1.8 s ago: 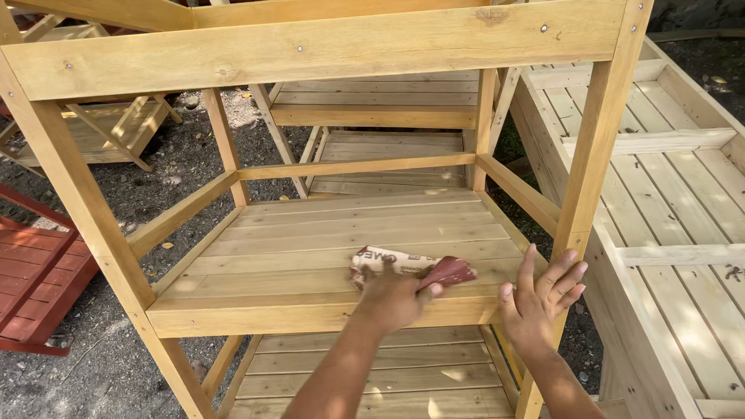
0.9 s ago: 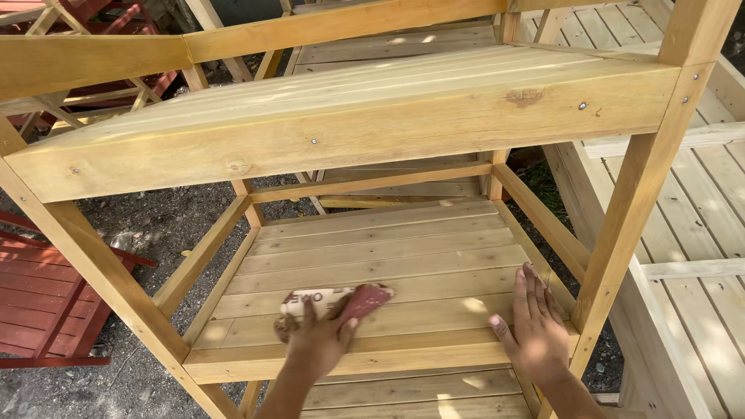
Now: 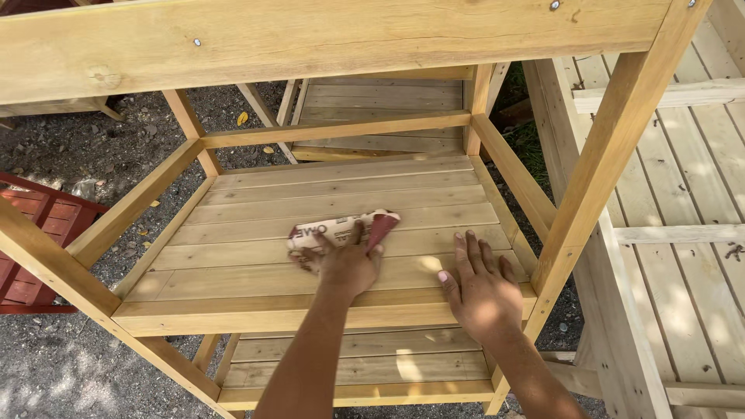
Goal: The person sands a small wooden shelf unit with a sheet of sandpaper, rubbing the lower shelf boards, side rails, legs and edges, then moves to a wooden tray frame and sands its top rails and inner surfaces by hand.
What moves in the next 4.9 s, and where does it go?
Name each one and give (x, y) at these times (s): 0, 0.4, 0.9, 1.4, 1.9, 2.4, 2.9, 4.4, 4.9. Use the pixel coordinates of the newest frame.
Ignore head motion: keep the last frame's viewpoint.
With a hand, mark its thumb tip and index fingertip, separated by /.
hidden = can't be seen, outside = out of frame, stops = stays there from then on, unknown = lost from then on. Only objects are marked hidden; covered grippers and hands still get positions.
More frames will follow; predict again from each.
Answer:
maroon sandpaper sheet with printed backing: (341, 234) (211, 252) (344, 233) (444, 238) (426, 262) (323, 219) (218, 227) (322, 178) (258, 188)
left hand: (378, 251)/(368, 229) (252, 253)/(237, 236) (362, 252)/(364, 233) (469, 278)/(472, 254) (441, 306)/(439, 285) (353, 242)/(350, 223) (242, 225)/(226, 211) (354, 183)/(342, 166) (291, 184)/(281, 171)
right hand: (444, 273)/(460, 234) (460, 281)/(461, 253) (464, 270)/(479, 226) (468, 266)/(501, 220) (480, 259)/(511, 220) (452, 280)/(472, 247) (437, 277)/(459, 246) (435, 282)/(455, 248) (433, 282)/(456, 237)

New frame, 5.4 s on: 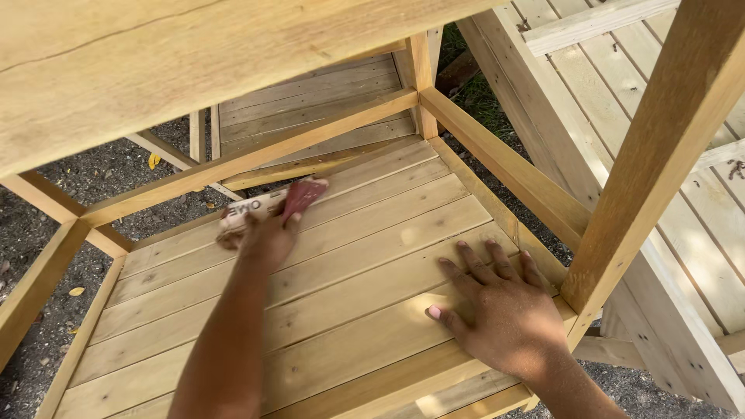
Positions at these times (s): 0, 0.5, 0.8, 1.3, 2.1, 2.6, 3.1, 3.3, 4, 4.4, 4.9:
maroon sandpaper sheet with printed backing: (270, 208) (434, 198) (117, 353) (267, 307) (311, 203) (343, 198) (359, 189) (262, 229) (122, 301) (346, 194) (192, 274)
left hand: (296, 218)/(290, 203) (456, 213)/(442, 194) (169, 325)/(158, 305) (293, 325)/(283, 297) (348, 194)/(334, 208) (375, 189)/(356, 207) (397, 187)/(378, 199) (297, 221)/(290, 239) (183, 266)/(171, 268) (391, 192)/(377, 178) (241, 267)/(237, 260)
right hand: (436, 310)/(445, 255) (462, 284)/(499, 214) (440, 285)/(466, 216) (439, 273)/(454, 215) (439, 311)/(443, 256) (441, 313)/(447, 256) (439, 313)/(447, 261) (436, 311)/(444, 258) (444, 307)/(448, 254) (447, 308)/(452, 255) (448, 294)/(454, 244)

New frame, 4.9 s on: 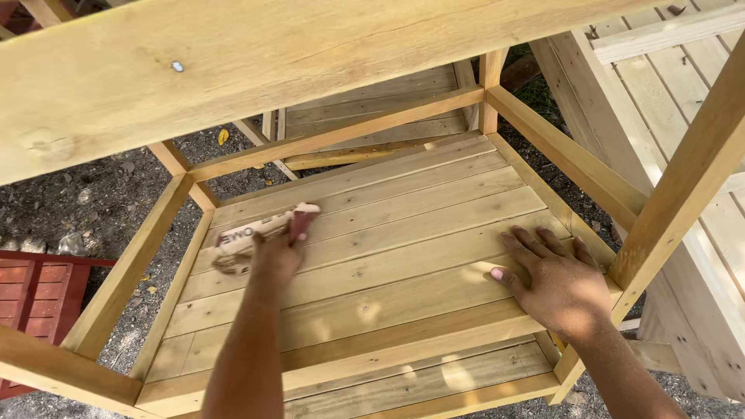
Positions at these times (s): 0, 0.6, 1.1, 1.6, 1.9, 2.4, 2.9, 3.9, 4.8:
maroon sandpaper sheet with printed backing: (264, 234) (208, 313) (365, 298) outside outside outside hidden outside outside
left hand: (306, 233)/(300, 228) (260, 304)/(242, 288) (411, 320)/(400, 296) outside outside unknown
right hand: (496, 274)/(506, 231) (502, 306)/(503, 250) (503, 356)/(500, 299) (380, 345)/(404, 249) outside/(342, 339) outside unknown

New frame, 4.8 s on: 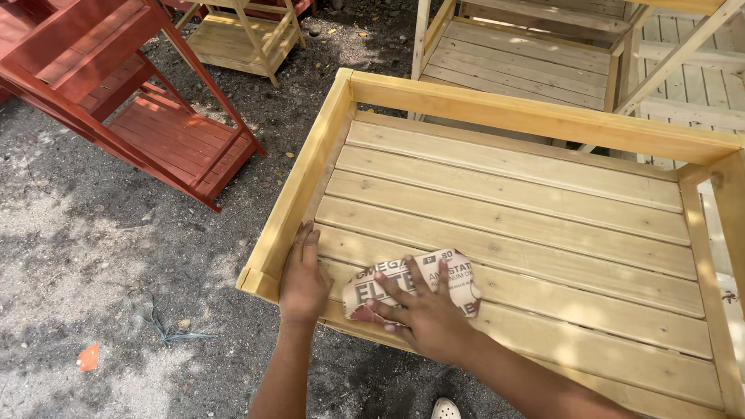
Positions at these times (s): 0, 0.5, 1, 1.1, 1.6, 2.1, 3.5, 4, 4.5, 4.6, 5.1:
maroon sandpaper sheet with printed backing: (412, 287) (574, 327) (522, 291) (564, 313) (531, 291) (484, 269) (651, 244) (630, 292) (500, 183) (476, 176) (529, 185)
left hand: (317, 261)/(315, 229) (320, 258)/(318, 232) (318, 257)/(317, 237) (322, 255)/(319, 237) (320, 253)/(315, 239) (322, 252)/(315, 238) (484, 223)/(473, 189) (505, 223)/(498, 188) (485, 237)/(479, 201) (462, 241)/(466, 210) (400, 207)/(402, 178)
right hand: (393, 334)/(373, 310) (541, 355)/(515, 319) (495, 312)/(471, 275) (524, 328)/(513, 293) (497, 309)/(485, 273) (452, 290)/(446, 257) (607, 229)/(617, 210) (588, 275)/(596, 252) (459, 159)/(465, 154) (431, 160)/(437, 159) (482, 170)/(486, 164)

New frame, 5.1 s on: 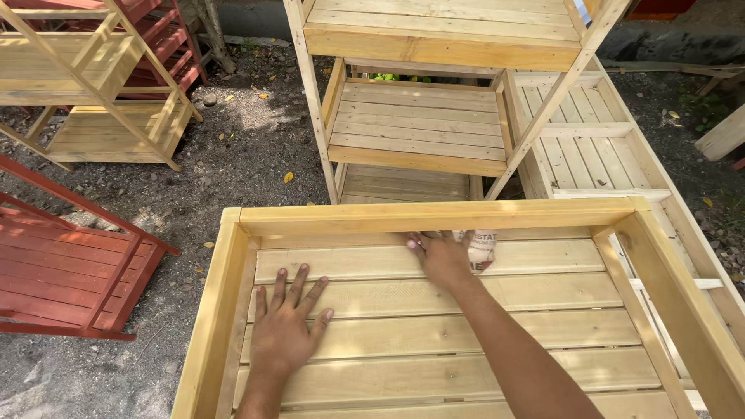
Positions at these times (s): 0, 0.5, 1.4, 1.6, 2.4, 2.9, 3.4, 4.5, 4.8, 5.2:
maroon sandpaper sheet with printed backing: (456, 247) (509, 254) (311, 286) (273, 276) (246, 403) (307, 385) outside outside outside outside
left hand: (330, 311)/(325, 274) (336, 375)/(321, 338) (318, 379)/(292, 350) (323, 415)/(300, 381) outside outside outside/(125, 418) outside/(243, 365) outside/(246, 365) (248, 398)/(249, 341)
right hand: (407, 243)/(410, 231) (461, 248)/(469, 217) (288, 322)/(273, 304) (242, 313)/(238, 295) outside outside/(273, 418) outside/(347, 415) outside/(264, 406) outside outside

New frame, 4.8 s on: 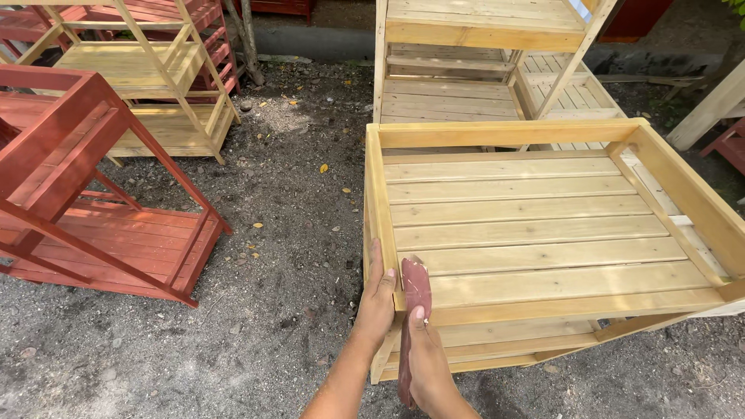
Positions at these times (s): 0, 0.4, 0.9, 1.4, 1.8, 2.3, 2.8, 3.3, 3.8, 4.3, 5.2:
maroon sandpaper sheet with printed backing: (414, 320) (410, 319) (410, 303) (404, 276) (391, 277) (385, 242) (378, 213) (385, 194) (387, 168) (395, 293) (390, 276)
left hand: (390, 269)/(378, 241) (387, 256)/(375, 229) (384, 237)/(374, 219) (376, 197)/(370, 183) (370, 189)/(364, 178) (361, 193)/(357, 184) (358, 196)/(356, 184) (365, 196)/(359, 185) (372, 191)/(368, 182) (338, 192)/(344, 191) (400, 276)/(392, 256)
right hand: (424, 296)/(405, 294) (414, 308)/(395, 311) (411, 307)/(399, 303) (401, 277)/(391, 283) (388, 297)/(386, 271) (385, 244)/(376, 229) (375, 200)/(364, 199) (388, 181)/(362, 192) (357, 152)/(358, 139) (396, 298)/(390, 287) (406, 249)/(408, 231)

